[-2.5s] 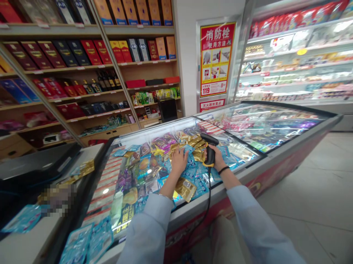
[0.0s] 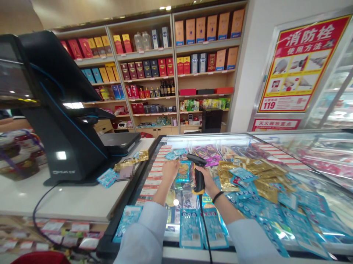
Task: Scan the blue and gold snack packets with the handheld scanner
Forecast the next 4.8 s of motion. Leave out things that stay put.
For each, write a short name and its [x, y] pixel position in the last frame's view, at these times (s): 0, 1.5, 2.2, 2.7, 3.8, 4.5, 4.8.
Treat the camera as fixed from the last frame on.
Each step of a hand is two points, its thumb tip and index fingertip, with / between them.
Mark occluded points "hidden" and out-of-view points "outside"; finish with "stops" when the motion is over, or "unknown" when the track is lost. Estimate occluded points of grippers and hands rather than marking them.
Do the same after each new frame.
black and yellow handheld barcode scanner: [199, 174] [195, 178] [227, 163] [302, 188] [312, 197] [216, 166] [203, 173]
gold snack packet: hidden [170, 157] [182, 144] [245, 171] [235, 173] stops
left hand: [178, 162]/[176, 165] [160, 154]/[156, 146] [181, 147]/[175, 143] [241, 172]/[235, 159] [237, 171]/[232, 172] [173, 161]/[172, 161] [177, 163]/[179, 161]
right hand: [194, 166]/[194, 170] [190, 170]/[191, 171] [223, 157]/[221, 160] [301, 178]/[294, 180] [310, 187]/[302, 188] [212, 160]/[212, 164] [199, 165]/[199, 169]

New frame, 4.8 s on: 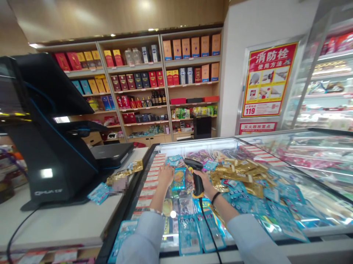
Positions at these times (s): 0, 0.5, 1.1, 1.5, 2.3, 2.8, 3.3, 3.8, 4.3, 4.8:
black and yellow handheld barcode scanner: [197, 177] [197, 179] [196, 180] [196, 179] [196, 179] [197, 179] [196, 180] [193, 183] stops
left hand: [172, 171]/[173, 169] [171, 168]/[171, 171] [173, 174]/[174, 171] [166, 162]/[169, 164] [168, 167]/[170, 168] [173, 171]/[174, 174] unknown
right hand: [193, 170]/[193, 174] [193, 171]/[192, 174] [191, 173]/[192, 176] [192, 173]/[192, 176] [192, 173]/[192, 175] [192, 173]/[192, 175] [191, 173]/[192, 176] [187, 179]/[188, 181] stops

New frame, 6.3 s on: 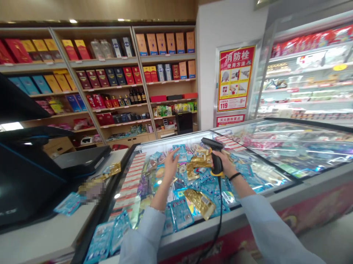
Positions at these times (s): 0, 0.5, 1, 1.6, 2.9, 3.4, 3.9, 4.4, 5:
black and yellow handheld barcode scanner: [216, 156] [239, 160] [242, 161] [182, 158] [170, 171] [168, 173] [166, 176] [167, 175] [198, 152]
blue snack packet: [181, 153] [201, 164] [203, 164] [203, 164] [203, 164] [203, 164] [203, 164] [203, 164] hidden
blue snack packet: [156, 155] [156, 155] [156, 155] [156, 155] [157, 161] [145, 156] [142, 153] [143, 157] [176, 160]
left hand: [178, 155]/[179, 148] [198, 165]/[198, 161] [199, 163]/[197, 161] [146, 160]/[148, 161] [159, 167]/[154, 161] [138, 155]/[140, 151] [135, 153]/[139, 149] [137, 156]/[141, 154] unknown
right hand: [212, 152]/[212, 153] [237, 155]/[235, 157] [240, 156]/[237, 159] [179, 152]/[180, 156] [166, 165]/[166, 168] [161, 168]/[164, 171] [159, 173]/[163, 175] [161, 171]/[163, 173] [195, 147]/[194, 149]

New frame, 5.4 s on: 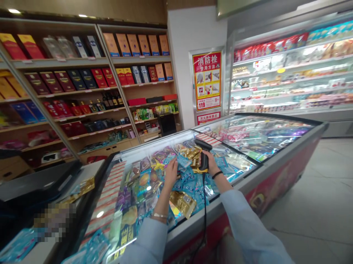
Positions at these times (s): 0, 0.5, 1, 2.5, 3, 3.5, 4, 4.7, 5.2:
black and yellow handheld barcode scanner: [204, 155] [208, 158] [208, 159] [144, 184] stops
gold snack packet: [85, 186] [85, 186] [85, 186] [85, 186] [86, 189] [97, 185] [119, 185] [122, 179] [117, 173]
left hand: [177, 161]/[179, 158] [181, 164]/[180, 160] [181, 164]/[180, 161] [104, 190]/[105, 187] [100, 196]/[100, 189] [109, 187]/[111, 182] [121, 187]/[113, 186] [115, 189]/[112, 181] [104, 181]/[101, 174]
right hand: [202, 150]/[200, 152] [207, 153]/[205, 155] [207, 153]/[205, 155] [139, 180]/[142, 184] [139, 180]/[140, 182] [140, 179]/[140, 183] [140, 179]/[141, 181] [139, 179]/[140, 183] [136, 180]/[141, 184]

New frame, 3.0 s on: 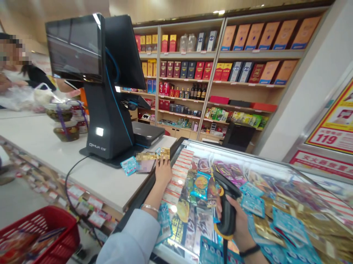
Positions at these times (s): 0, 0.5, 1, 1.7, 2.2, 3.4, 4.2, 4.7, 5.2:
black and yellow handheld barcode scanner: [227, 208] [228, 206] [227, 205] [227, 207] [230, 206] [226, 208] [230, 205] [300, 222] outside
gold snack packet: [162, 154] [171, 157] [182, 169] [187, 167] [190, 160] [191, 163] [190, 162] [223, 160] [267, 200]
left hand: [170, 168]/[171, 161] [181, 168]/[182, 164] [186, 175]/[180, 168] [181, 172]/[182, 163] [182, 161]/[182, 153] [182, 163]/[182, 154] [181, 161]/[181, 153] [202, 156]/[196, 143] unknown
right hand: [225, 196]/[218, 195] [225, 195]/[219, 196] [226, 195]/[219, 194] [225, 194]/[219, 196] [225, 195]/[223, 201] [221, 196]/[219, 202] [225, 195]/[223, 198] [294, 210]/[286, 213] outside

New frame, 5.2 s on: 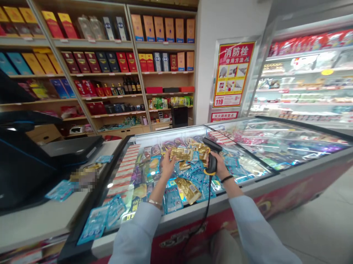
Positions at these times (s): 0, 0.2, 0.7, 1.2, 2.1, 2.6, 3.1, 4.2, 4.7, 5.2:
black and yellow handheld barcode scanner: [212, 156] [213, 159] [214, 159] [213, 160] [181, 160] [163, 167] [165, 165] [158, 173] stops
gold snack packet: [168, 151] [179, 153] [183, 158] [183, 158] [169, 164] stops
blue snack packet: [173, 199] [173, 199] [173, 199] [173, 199] [173, 199] [161, 204] [143, 168] [128, 161] stops
right hand: [210, 151]/[208, 153] [213, 154]/[209, 155] [213, 155]/[209, 157] [212, 155]/[209, 157] [179, 156]/[179, 159] [160, 163]/[161, 167] [163, 161]/[162, 165] [154, 171]/[155, 171] stops

